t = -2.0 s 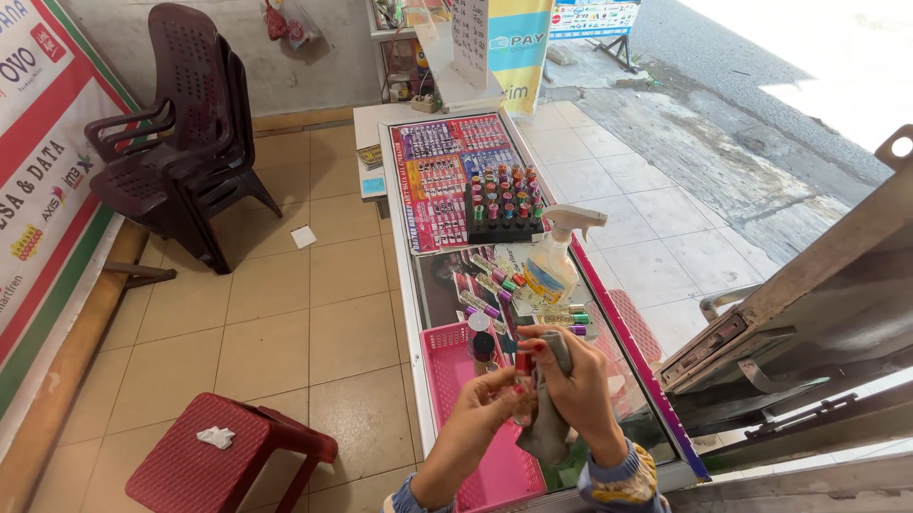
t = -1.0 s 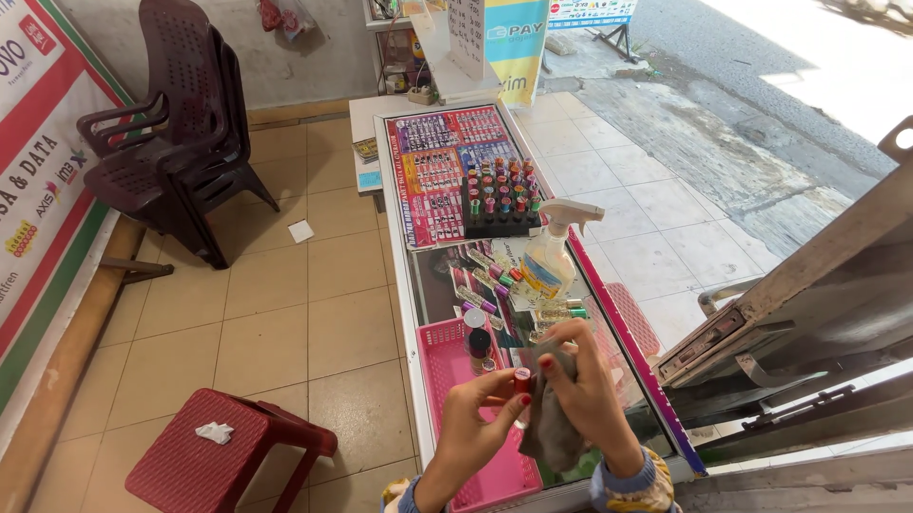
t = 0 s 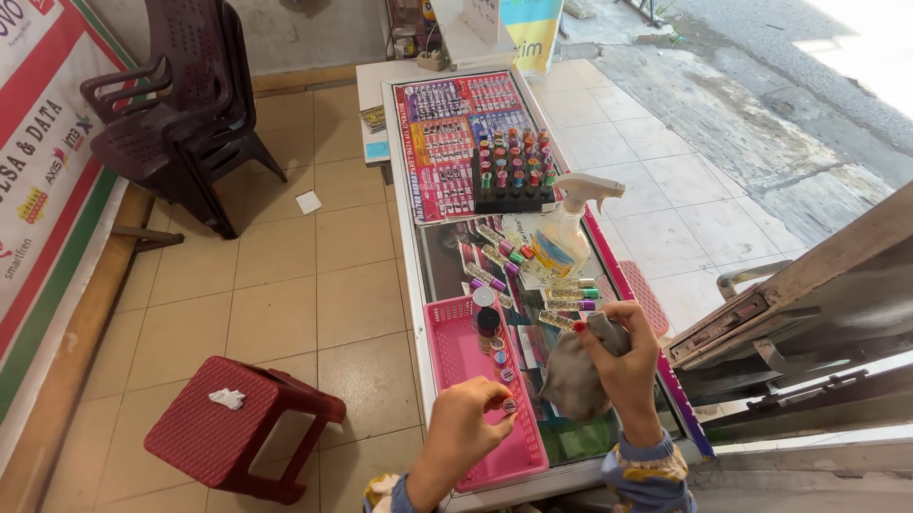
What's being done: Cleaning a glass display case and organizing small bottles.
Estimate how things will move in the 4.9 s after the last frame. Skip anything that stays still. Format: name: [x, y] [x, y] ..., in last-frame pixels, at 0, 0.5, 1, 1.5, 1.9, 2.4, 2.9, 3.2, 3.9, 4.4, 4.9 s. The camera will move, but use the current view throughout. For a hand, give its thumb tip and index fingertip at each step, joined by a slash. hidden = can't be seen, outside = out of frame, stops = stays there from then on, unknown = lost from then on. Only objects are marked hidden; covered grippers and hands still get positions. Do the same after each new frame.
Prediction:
grey cleaning cloth: [578, 370] [587, 370] [596, 380] [540, 391] [557, 381] [537, 405] [554, 407] [551, 394] [561, 397] [560, 395] [595, 377]
small red-capped bottle: [508, 409] [509, 400] hidden hidden hidden hidden hidden hidden hidden hidden [506, 387]
small green-capped bottle: [559, 321] [558, 322] [560, 335] [533, 346] [537, 369] [530, 345] [524, 349] [534, 373] [530, 375] [531, 372] [512, 420]
left hand: [514, 413]/[509, 396] [517, 407]/[497, 390] [521, 368]/[511, 335] [531, 357]/[539, 344] [523, 373]/[537, 355] [517, 356]/[531, 342] [531, 360]/[532, 346] [524, 363]/[544, 366] [533, 380]/[535, 354] [541, 385]/[539, 356] [527, 427]/[516, 410]
right hand: [581, 327]/[599, 317] [578, 330]/[588, 312] [571, 343]/[578, 322] [522, 357]/[550, 312] [536, 335]/[554, 337] [519, 354]/[539, 313] [531, 350]/[542, 312] [530, 348]/[558, 329] [538, 376]/[546, 337] [547, 376]/[556, 356] [593, 331]/[613, 327]

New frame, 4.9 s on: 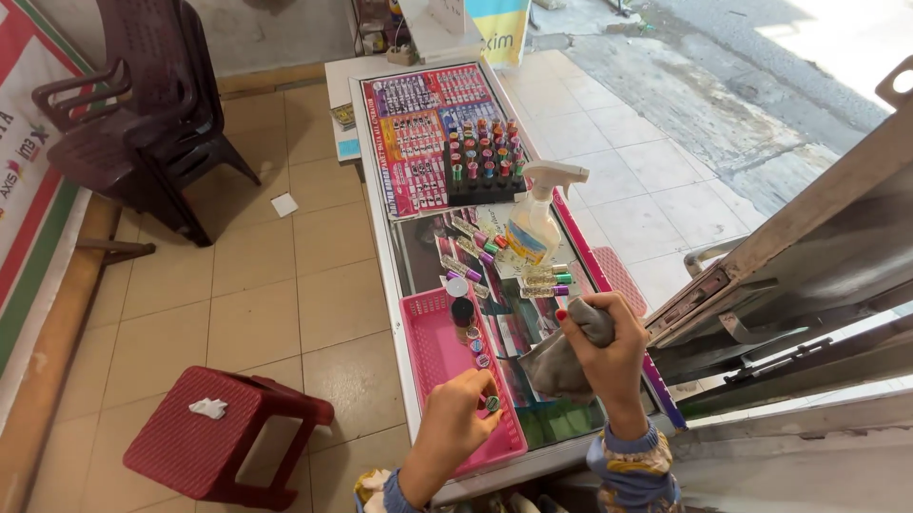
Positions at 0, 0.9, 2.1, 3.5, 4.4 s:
grey cleaning cloth: [565, 356] [566, 337] [546, 345] [530, 355] [523, 356]
small purple-capped bottle: [546, 291] [540, 296] [501, 334] [495, 344] [497, 348]
left hand: [504, 410]/[492, 394] [506, 393]/[483, 389] [502, 331]/[509, 314] [490, 355]/[497, 336] [490, 356]/[493, 334]
right hand: [561, 312]/[581, 307] [559, 308]/[562, 291] [540, 343]/[524, 321] [502, 316]/[512, 303] [501, 310]/[519, 310]

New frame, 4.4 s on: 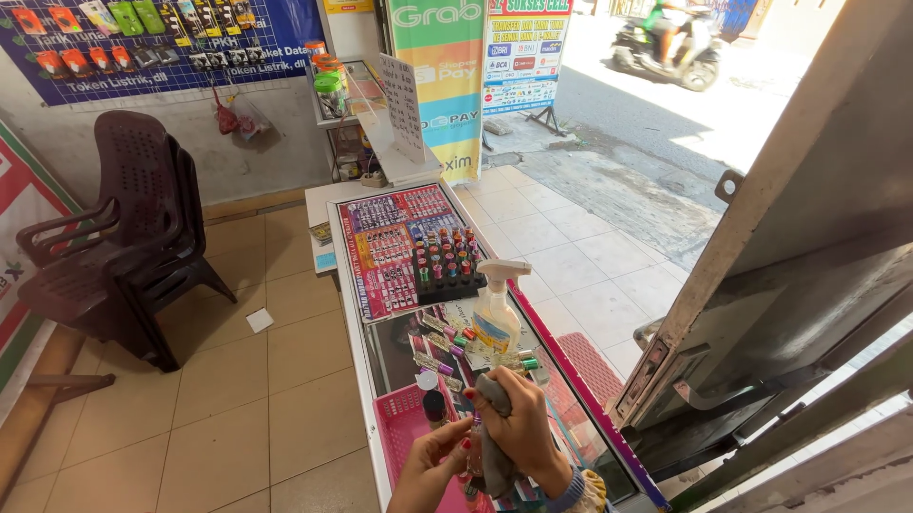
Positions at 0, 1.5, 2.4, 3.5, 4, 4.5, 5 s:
grey cleaning cloth: [494, 435] [483, 453] [492, 458] [480, 462] [481, 462] [532, 425] [520, 438]
small purple-capped bottle: [475, 435] [460, 438] [465, 435] [456, 441] [454, 432] [456, 457] [474, 507]
left hand: [468, 443]/[470, 421] [454, 433]/[470, 432] [472, 451]/[471, 424] [464, 452]/[460, 416] [461, 445]/[457, 413] [463, 471]/[456, 439] outside/[474, 500]
right hand: [469, 391]/[486, 390] [457, 421]/[469, 401] [456, 443]/[462, 414] [465, 445]/[453, 417] [466, 439]/[462, 415] [526, 382]/[534, 369] [510, 397]/[515, 380]

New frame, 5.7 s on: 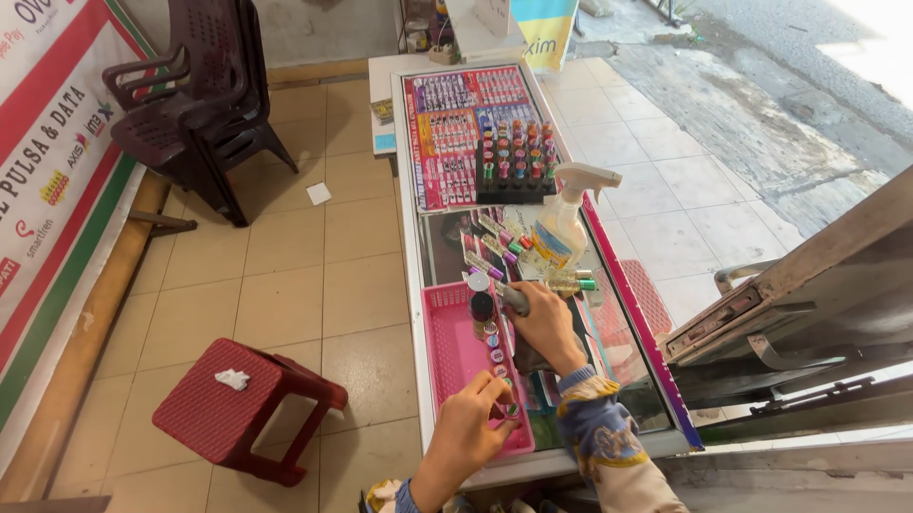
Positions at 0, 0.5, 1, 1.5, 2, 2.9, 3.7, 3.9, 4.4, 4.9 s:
grey cleaning cloth: [525, 331] [524, 321] [546, 364] [519, 344] [560, 356] [541, 358] [521, 365] [532, 362] stops
small purple-capped bottle: [505, 292] [496, 280] [490, 294] [498, 283] [535, 336] [517, 348] [508, 344] [506, 343] [502, 338] [509, 344]
left hand: [517, 423]/[508, 402] [510, 374]/[497, 371] [502, 303]/[515, 291] [470, 315]/[515, 310] [526, 356]/[542, 334] [512, 349]/[527, 333] [497, 334]/[511, 343] [509, 355]/[528, 336] [503, 340]/[511, 318] [515, 348]/[517, 326]
right hand: [505, 306]/[511, 287] [508, 296]/[522, 289] [515, 329]/[524, 311] [493, 311]/[514, 269] [545, 296]/[545, 305] [515, 314]/[536, 308] [494, 327]/[512, 314] [509, 317]/[524, 310] [502, 340]/[520, 307] [511, 333]/[529, 329]

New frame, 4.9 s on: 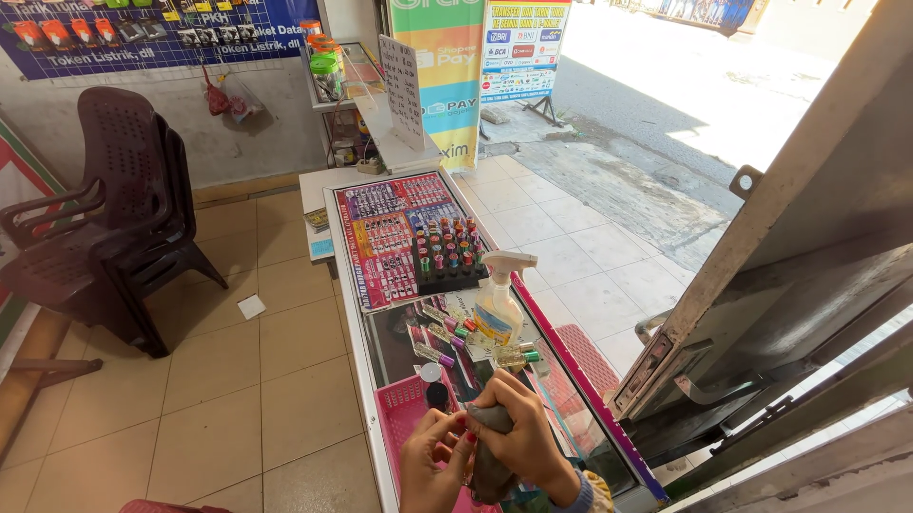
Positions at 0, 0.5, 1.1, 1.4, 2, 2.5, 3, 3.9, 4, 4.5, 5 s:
grey cleaning cloth: [489, 453] [498, 460] [495, 456] [506, 461] [553, 479] [558, 469] [554, 473] [541, 385] [538, 384] [484, 368] [461, 366]
small purple-capped bottle: [468, 432] [471, 430] [459, 424] [465, 432] [472, 507] outside [496, 511] [496, 511] [496, 511] hidden hidden
small green-capped bottle: [519, 358] [519, 358] [519, 358] [519, 358] [519, 358] [519, 358] [519, 358] [511, 348] [509, 348] [468, 338] [469, 329]
left hand: [473, 434]/[472, 411] [477, 437]/[475, 409] [474, 435]/[467, 405] [470, 441]/[464, 414] outside/[477, 490] outside/[500, 511] [488, 503]/[476, 494] [433, 304]/[446, 298] [451, 305]/[464, 301] [471, 342]/[476, 335] [473, 331]/[473, 325]
right hand: [466, 420]/[481, 412] [470, 412]/[458, 396] [471, 420]/[464, 394] [493, 419]/[483, 389] [507, 441]/[519, 438] [518, 436]/[521, 434] [517, 437]/[520, 435] [521, 356]/[525, 337] [517, 357]/[522, 337] [470, 349]/[469, 330] [476, 325]/[479, 305]

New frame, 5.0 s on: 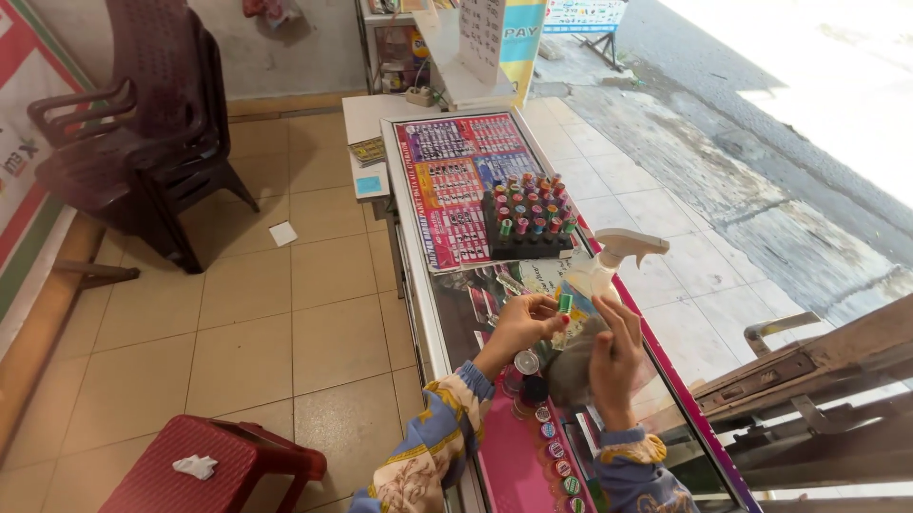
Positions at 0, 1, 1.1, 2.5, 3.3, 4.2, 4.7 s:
small green-capped bottle: [562, 316] [570, 345] [570, 333] [567, 334] [572, 343] [565, 360] [566, 356]
left hand: [566, 318]/[562, 310] [569, 353]/[577, 343] [564, 339]/[568, 327] [564, 328]/[571, 329] [567, 342]/[570, 337] [568, 340]/[576, 339] [559, 359]/[575, 340]
right hand: [601, 327]/[598, 299] [611, 323]/[600, 328] [604, 322]/[597, 318] [566, 333]/[577, 319] [564, 342]/[586, 324] [582, 329]/[595, 337] [593, 326]/[596, 330]

